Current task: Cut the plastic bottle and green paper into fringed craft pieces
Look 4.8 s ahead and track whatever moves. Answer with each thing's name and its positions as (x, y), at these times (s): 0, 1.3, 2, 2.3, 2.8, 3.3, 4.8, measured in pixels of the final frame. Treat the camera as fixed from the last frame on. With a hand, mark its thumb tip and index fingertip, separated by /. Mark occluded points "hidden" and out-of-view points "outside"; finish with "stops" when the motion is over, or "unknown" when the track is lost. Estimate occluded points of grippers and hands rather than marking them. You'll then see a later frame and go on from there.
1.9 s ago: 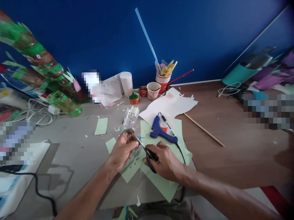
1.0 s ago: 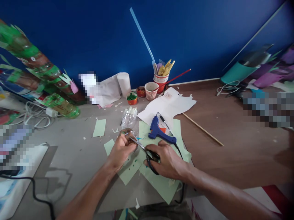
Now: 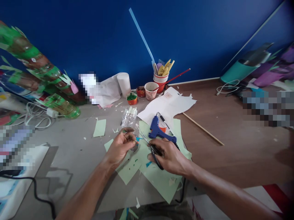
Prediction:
tiny green paper cutout: (136, 142) (145, 149) (139, 141) stops
left hand: (136, 141)/(133, 131) (148, 148)/(144, 147) (139, 140)/(137, 140) stops
right hand: (150, 155)/(148, 148) (152, 150)/(148, 137) (150, 156)/(146, 145) (151, 159)/(145, 148) (150, 160)/(145, 148) (150, 160)/(145, 148) (147, 158)/(144, 152)

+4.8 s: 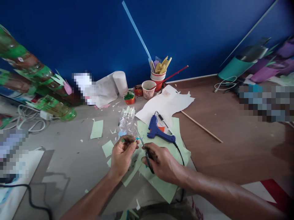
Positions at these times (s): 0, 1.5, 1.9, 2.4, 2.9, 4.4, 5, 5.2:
black-handled scissors: (146, 152) (144, 154) (148, 148) (155, 140) (159, 149) (163, 156) (172, 170) (172, 170)
tiny green paper cutout: (137, 141) (137, 142) (137, 141) (134, 139) (130, 139) (132, 139) (138, 143) (140, 144)
left hand: (135, 142)/(133, 140) (135, 143)/(135, 142) (134, 141)/(133, 140) (132, 138)/(131, 137) (130, 138)/(129, 138) (131, 139)/(130, 139) (137, 144)/(137, 143) (142, 151)/(146, 152)
right hand: (145, 159)/(143, 153) (144, 162)/(142, 157) (147, 156)/(145, 148) (152, 147)/(152, 138) (165, 156)/(160, 146) (170, 161)/(172, 161) (154, 148)/(150, 148) (153, 144)/(150, 143)

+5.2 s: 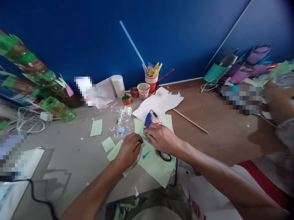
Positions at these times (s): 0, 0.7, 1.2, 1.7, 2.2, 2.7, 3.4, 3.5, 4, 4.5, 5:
clear plastic bottle top with blue cap: (124, 119) (124, 119) (124, 120) (118, 114) (130, 121) (130, 123) (127, 124) (127, 124) (130, 125) (130, 125) (122, 123)
left hand: (140, 143)/(143, 143) (138, 142)/(141, 140) (123, 126)/(117, 121) (120, 124)/(118, 121) (134, 135)/(137, 131) (126, 130)/(137, 133) (138, 137)/(137, 132) (139, 137)/(137, 132) (143, 139)/(140, 137) (143, 138)/(139, 136) (133, 134)/(131, 133)
right hand: (149, 135)/(146, 136) (146, 139)/(144, 142) (153, 127)/(150, 130) (154, 126)/(151, 127) (150, 138)/(147, 139) (151, 136)/(149, 138) (148, 135)/(146, 137) (148, 135)/(145, 137) (146, 137)/(144, 140) (145, 139)/(143, 143) (153, 131)/(154, 122)

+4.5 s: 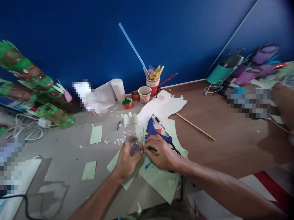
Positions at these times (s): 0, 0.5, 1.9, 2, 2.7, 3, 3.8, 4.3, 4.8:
blue hot glue gun: (152, 130) (152, 131) (160, 142) (158, 149) (149, 156) (149, 156) (147, 158) (148, 158) (151, 156)
clear plastic bottle top with blue cap: (131, 134) (122, 131) stops
left hand: (146, 149)/(141, 146) (134, 143)/(132, 142) (133, 142)/(132, 141) (133, 142)/(131, 139) (131, 143)/(127, 136) (130, 143)/(126, 135) (130, 141)/(126, 135) stops
right hand: (147, 149)/(146, 153) (155, 139)/(156, 128) (155, 152)/(155, 148) (153, 158)/(153, 154) (150, 160)/(145, 153) (150, 160)/(145, 154) (150, 159)/(149, 156) (151, 159)/(150, 157) (152, 160)/(146, 152)

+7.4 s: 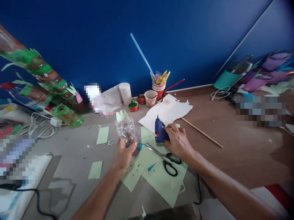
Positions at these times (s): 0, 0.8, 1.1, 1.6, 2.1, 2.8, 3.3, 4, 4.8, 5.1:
blue hot glue gun: (160, 131) (155, 136) stops
clear plastic bottle top with blue cap: (125, 130) (129, 133) (131, 135) (133, 134) (135, 136) (135, 136) (135, 134) (129, 131) stops
tiny green paper cutout: hidden hidden (144, 149) (143, 135) (138, 134) hidden hidden hidden hidden hidden
left hand: (137, 142)/(134, 140) (142, 146)/(140, 145) (144, 150)/(141, 148) (141, 148)/(139, 144) (140, 149)/(138, 145) (139, 149)/(137, 145) (138, 147)/(137, 142) (136, 142)/(132, 137) stops
right hand: (166, 139)/(163, 131) (150, 147)/(146, 148) (148, 149)/(146, 152) (148, 137)/(147, 141) (144, 134)/(144, 140) (143, 131)/(144, 135) (148, 126)/(145, 126) (165, 133)/(167, 134) (149, 154)/(151, 156) (150, 155)/(150, 156)

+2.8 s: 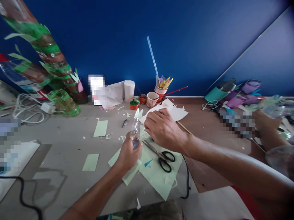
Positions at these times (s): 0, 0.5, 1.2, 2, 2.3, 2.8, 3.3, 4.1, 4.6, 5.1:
clear plastic bottle top with blue cap: (137, 131) (137, 130) (131, 125) (130, 124) (130, 125) (131, 125) (131, 125) (133, 126) (135, 127) (135, 128)
tiny green paper cutout: hidden hidden hidden hidden hidden hidden hidden (150, 142) (153, 138) (156, 133)
left hand: (140, 144)/(139, 139) (139, 142)/(138, 138) (137, 137)/(134, 132) (137, 137)/(134, 134) (137, 137)/(134, 134) (137, 137)/(136, 135) (137, 137)/(135, 134) (139, 138)/(135, 134) (139, 140)/(138, 136) (140, 139)/(137, 132)
right hand: (149, 126)/(149, 130) (155, 121)/(153, 121) (166, 131)/(168, 132) (147, 150)/(148, 153) (148, 151)/(148, 153) (148, 153)/(147, 153) (150, 155)/(148, 155) (153, 143)/(150, 138) (157, 134)/(151, 134) (159, 133)/(157, 133)

